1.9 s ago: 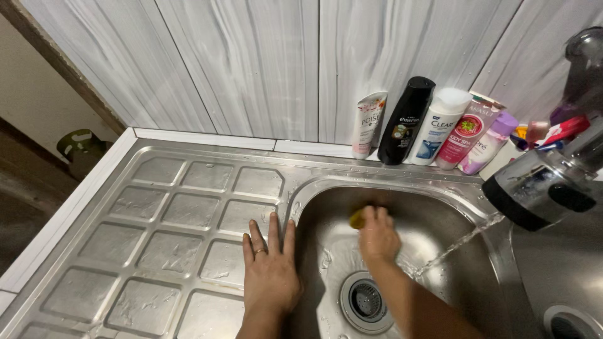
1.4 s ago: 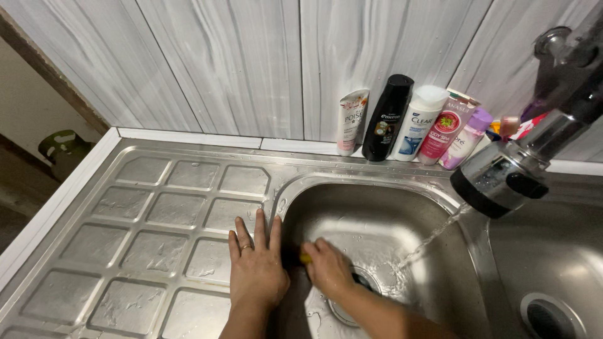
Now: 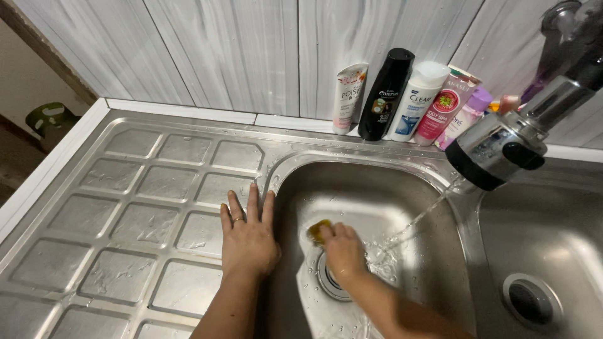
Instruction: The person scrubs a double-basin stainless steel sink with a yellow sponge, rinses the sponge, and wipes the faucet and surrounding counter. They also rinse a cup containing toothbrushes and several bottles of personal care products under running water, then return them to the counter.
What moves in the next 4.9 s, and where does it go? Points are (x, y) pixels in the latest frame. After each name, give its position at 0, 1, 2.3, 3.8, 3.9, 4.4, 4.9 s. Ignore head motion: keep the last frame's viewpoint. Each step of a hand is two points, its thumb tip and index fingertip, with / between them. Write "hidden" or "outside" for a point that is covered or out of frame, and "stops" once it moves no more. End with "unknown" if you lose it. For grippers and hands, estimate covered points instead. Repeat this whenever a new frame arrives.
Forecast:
yellow sponge: (319, 232) (378, 284) hidden (417, 203) (422, 218) outside hidden
left hand: (266, 241)/(267, 190) (373, 306)/(377, 265) (424, 231)/(408, 219) (416, 204)/(408, 192) (423, 219)/(421, 210) outside (292, 259)/(301, 243)
right hand: (334, 244)/(328, 230) (425, 230)/(441, 179) (447, 231)/(439, 187) (444, 233)/(436, 191) stops

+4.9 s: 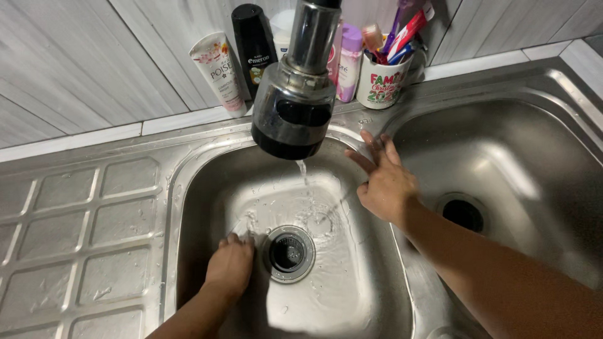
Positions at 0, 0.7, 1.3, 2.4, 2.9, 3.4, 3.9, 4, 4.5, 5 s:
yellow sponge: hidden hidden (342, 179) hidden hidden (344, 161) (238, 191) (240, 195) (362, 246) hidden
left hand: (236, 261)/(244, 241) (294, 208)/(293, 197) (342, 190)/(338, 181) (320, 280)/(322, 276) (237, 206)/(229, 202) (342, 160)/(339, 147) (248, 203)/(245, 192) (254, 212)/(248, 192) (358, 272)/(358, 249) (251, 283)/(249, 258)

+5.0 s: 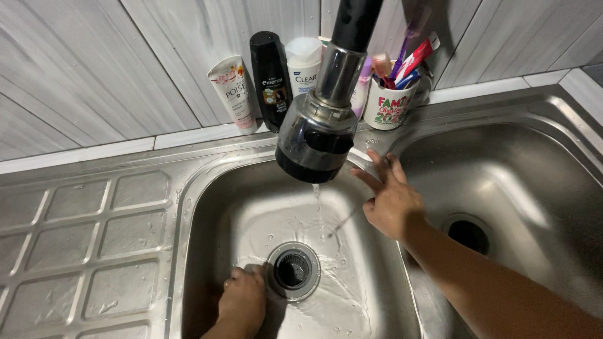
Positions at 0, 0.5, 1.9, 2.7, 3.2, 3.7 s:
yellow sponge: hidden hidden (256, 210) (324, 219) (348, 266) (374, 316)
left hand: (252, 299)/(251, 274) (295, 227)/(285, 208) (277, 225)/(259, 202) (315, 231)/(315, 225) (248, 275)/(248, 267) (373, 320)/(370, 313)

